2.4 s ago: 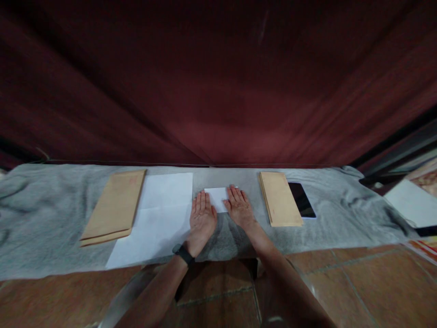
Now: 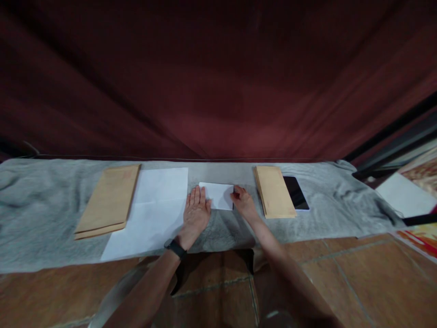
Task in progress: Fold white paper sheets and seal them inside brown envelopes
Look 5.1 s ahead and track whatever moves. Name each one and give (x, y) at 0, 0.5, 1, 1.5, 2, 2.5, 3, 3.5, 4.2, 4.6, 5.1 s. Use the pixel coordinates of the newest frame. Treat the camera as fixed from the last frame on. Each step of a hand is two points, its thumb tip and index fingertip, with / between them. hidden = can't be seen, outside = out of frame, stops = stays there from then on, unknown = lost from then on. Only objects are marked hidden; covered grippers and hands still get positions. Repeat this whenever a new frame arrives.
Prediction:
folded white paper sheet: (216, 196) (214, 197) (218, 186) (218, 191) (220, 189) (221, 184) (219, 199) stops
left hand: (209, 201)/(203, 189) (200, 189)/(196, 181) (201, 184)/(200, 176) (208, 188)/(204, 190) (210, 190)/(207, 192) (202, 190)/(203, 189) (209, 214)/(210, 193) (224, 209)/(221, 194) (216, 208)/(214, 194) (211, 208)/(205, 193) (212, 206)/(206, 193)
right hand: (233, 195)/(231, 188) (224, 197)/(222, 193) (233, 189)/(232, 187) (231, 192)/(230, 185) (234, 188)/(232, 184) (236, 191)/(233, 188) (234, 199)/(235, 205) (234, 198)/(235, 194) (218, 201)/(219, 190) (230, 198)/(234, 186) (233, 195)/(232, 196)

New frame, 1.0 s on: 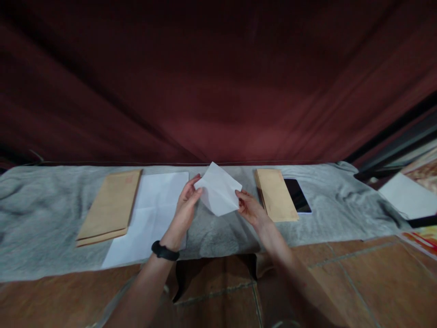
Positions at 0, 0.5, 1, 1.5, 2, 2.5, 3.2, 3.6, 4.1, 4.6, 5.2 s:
folded white paper sheet: (218, 190) (219, 195) (221, 194) (221, 189) (220, 203) (218, 201) (217, 201) (219, 203) (220, 200) (224, 198) (222, 202)
left hand: (202, 189)/(201, 181) (209, 193)/(205, 194) (211, 195)/(207, 197) (202, 195)/(204, 194) (210, 219)/(210, 197) (225, 214)/(222, 198) (217, 213)/(214, 198) (212, 212)/(206, 198) (213, 211)/(206, 197) (216, 200)/(216, 195) (212, 200)/(211, 193)
right hand: (234, 193)/(232, 191) (232, 197)/(231, 189) (234, 192)/(232, 188) (236, 196)/(234, 192) (235, 203)/(236, 209) (235, 202)/(236, 198) (219, 206)/(220, 194) (231, 202)/(235, 190) (234, 199)/(233, 200) (212, 219)/(209, 212) (236, 199)/(236, 189)

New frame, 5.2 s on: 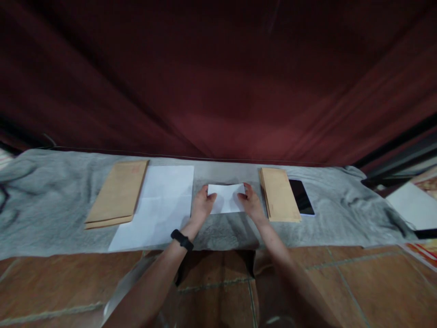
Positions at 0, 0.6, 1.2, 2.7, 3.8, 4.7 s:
left hand: (216, 195)/(215, 188) (211, 198)/(212, 185) (223, 209)/(218, 194) (218, 214)/(215, 198) (224, 208)/(223, 194) (218, 209)/(221, 195)
right hand: (239, 195)/(241, 186) (225, 203)/(224, 192) (230, 206)/(229, 193) (232, 211)/(231, 196) (239, 208)/(239, 194) (221, 209)/(222, 195)

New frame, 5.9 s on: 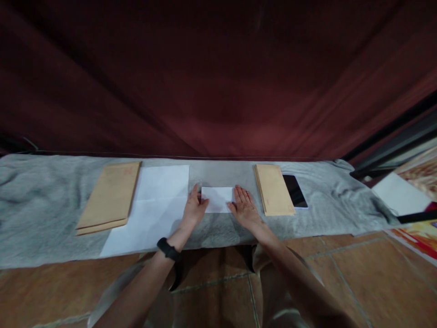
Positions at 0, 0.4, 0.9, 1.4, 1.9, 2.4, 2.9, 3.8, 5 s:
folded white paper sheet: (218, 200) (219, 192) (222, 191) (216, 197) stops
left hand: (206, 200)/(198, 185) (205, 190)/(198, 180) (218, 197)/(216, 187) (205, 191)/(200, 178) (229, 214)/(226, 198) (221, 208)/(222, 194) (218, 204)/(214, 190) (228, 219)/(225, 202) (232, 225)/(226, 205)
right hand: (229, 204)/(235, 190) (227, 203)/(221, 194) (232, 194)/(230, 191) (231, 202)/(233, 204) (232, 204)/(233, 207) (221, 203)/(219, 193) (225, 203)/(226, 190) (234, 202)/(236, 190) (232, 208)/(231, 192)

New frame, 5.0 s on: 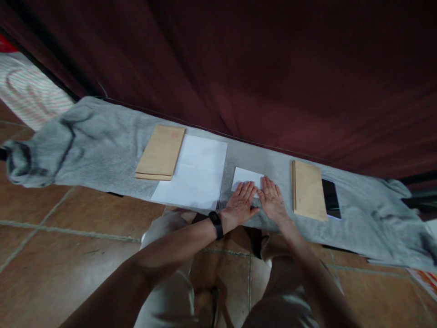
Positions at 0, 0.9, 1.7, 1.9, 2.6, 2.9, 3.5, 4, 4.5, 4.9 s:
folded white paper sheet: (248, 181) (250, 183) (249, 181) (248, 181) (248, 180) (249, 181) (249, 181) (252, 185) (256, 167) (261, 168)
left hand: (259, 209)/(256, 189) (247, 185)/(243, 170) (244, 185)/(241, 170) (244, 184)/(239, 169) (256, 196)/(255, 179) (248, 193)/(246, 176) (246, 193)/(247, 179) (247, 194)/(248, 179) (254, 176)/(250, 173) (252, 166)/(254, 173)
right hand: (260, 193)/(263, 179) (261, 191)/(264, 179) (253, 186)/(257, 175) (258, 186)/(263, 175) (261, 187)/(266, 176) (263, 188)/(268, 176) (260, 181)/(260, 171) (263, 181)/(259, 179) (269, 176)/(266, 176) (271, 174)/(265, 176)

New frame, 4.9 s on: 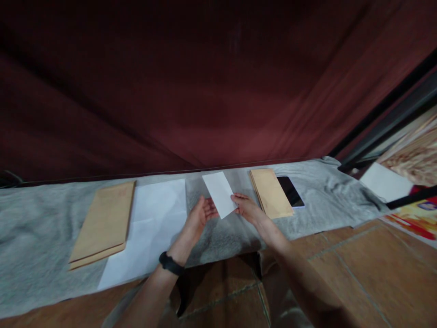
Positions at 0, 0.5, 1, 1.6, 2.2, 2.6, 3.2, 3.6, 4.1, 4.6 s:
folded white paper sheet: (221, 193) (226, 198) (219, 203) (218, 195) (217, 205) stops
left hand: (208, 197)/(216, 201) (219, 201)/(218, 204) (211, 199)/(209, 199) (207, 200)/(207, 196) (223, 212)/(219, 198) (226, 213)/(214, 199) (216, 215)/(214, 201) (213, 213)/(207, 199) stops
right hand: (230, 196)/(228, 199) (218, 208)/(212, 214) (230, 197)/(229, 196) (232, 197)/(235, 196) (229, 212)/(229, 213) (229, 215)/(233, 217) (215, 207)/(210, 200) (220, 210)/(221, 197) (221, 209)/(225, 196) (225, 209)/(228, 196)

